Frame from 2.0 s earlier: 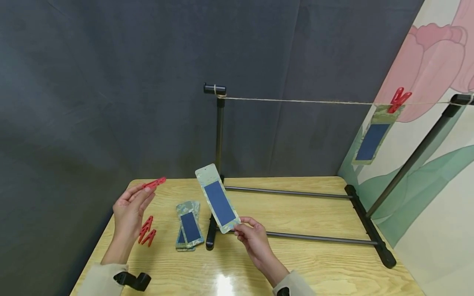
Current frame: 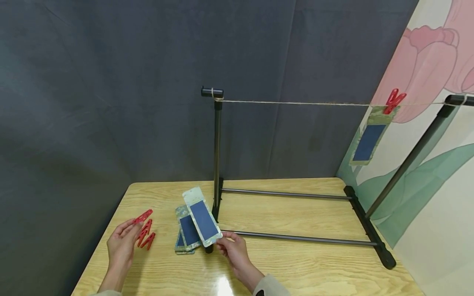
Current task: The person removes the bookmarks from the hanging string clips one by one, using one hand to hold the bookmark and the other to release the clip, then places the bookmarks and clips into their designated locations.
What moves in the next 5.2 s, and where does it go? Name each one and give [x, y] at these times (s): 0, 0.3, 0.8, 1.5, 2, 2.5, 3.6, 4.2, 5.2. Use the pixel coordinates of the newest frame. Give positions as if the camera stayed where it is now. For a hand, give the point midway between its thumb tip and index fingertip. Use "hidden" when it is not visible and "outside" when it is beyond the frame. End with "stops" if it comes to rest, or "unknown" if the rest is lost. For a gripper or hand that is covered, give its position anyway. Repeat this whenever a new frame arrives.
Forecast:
blue bookmark in foil sleeve: [202, 217] [200, 218] [197, 222] [198, 225] [198, 227] [198, 228] [195, 229] stops
red clothespin: [143, 217] [143, 220] [145, 226] [147, 230] [146, 232] [146, 235] [145, 240] [143, 242] [141, 239]
left hand: [142, 221] [144, 224] [148, 228] [150, 231] [149, 235] [149, 238] [151, 244] [150, 245] [149, 239]
right hand: [223, 238] [220, 240] [214, 243] [213, 243] [211, 245] [210, 246] [206, 253] [207, 253] [216, 239]

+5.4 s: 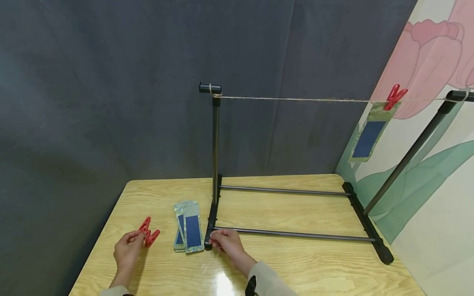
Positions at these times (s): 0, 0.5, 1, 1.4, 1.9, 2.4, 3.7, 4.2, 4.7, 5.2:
left hand: [147, 233] [152, 221] [156, 211] [164, 206] [171, 201] [174, 196] [189, 178] [196, 171] [202, 168] [213, 162]
right hand: [215, 236] [219, 230] [223, 224] [229, 221] [234, 216] [240, 212] [258, 199] [269, 195] [279, 192] [288, 187]

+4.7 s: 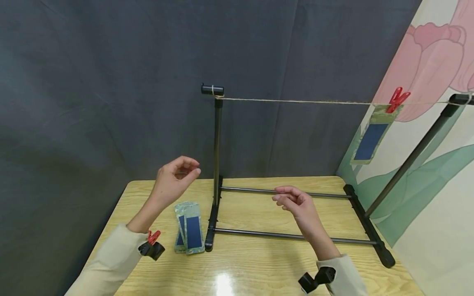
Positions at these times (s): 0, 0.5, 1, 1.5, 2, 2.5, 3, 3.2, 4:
left hand: [204, 169] [214, 163] [227, 153] [239, 142] [252, 137] [265, 128] [276, 118] [280, 116] [302, 105]
right hand: [281, 194] [289, 189] [298, 183] [311, 177] [322, 170] [330, 167] [337, 165] [340, 165] [354, 165]

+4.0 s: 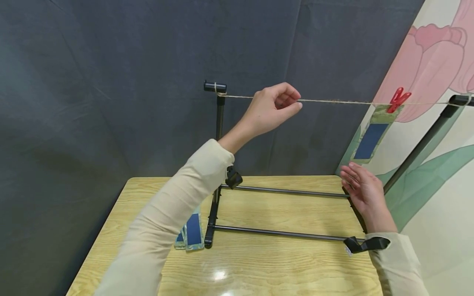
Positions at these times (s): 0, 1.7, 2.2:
left hand: [305, 103] [336, 89] [349, 89]

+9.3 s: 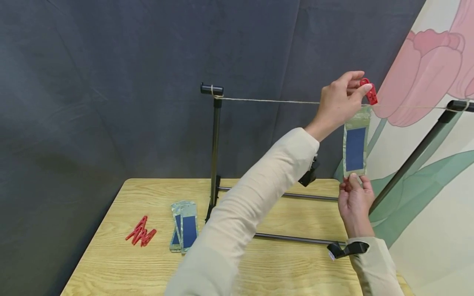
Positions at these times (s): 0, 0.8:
blue bookmark in foil sleeve: [356, 145] [341, 148]
red clothespin: [370, 92] [353, 103]
left hand: [373, 83] [356, 97]

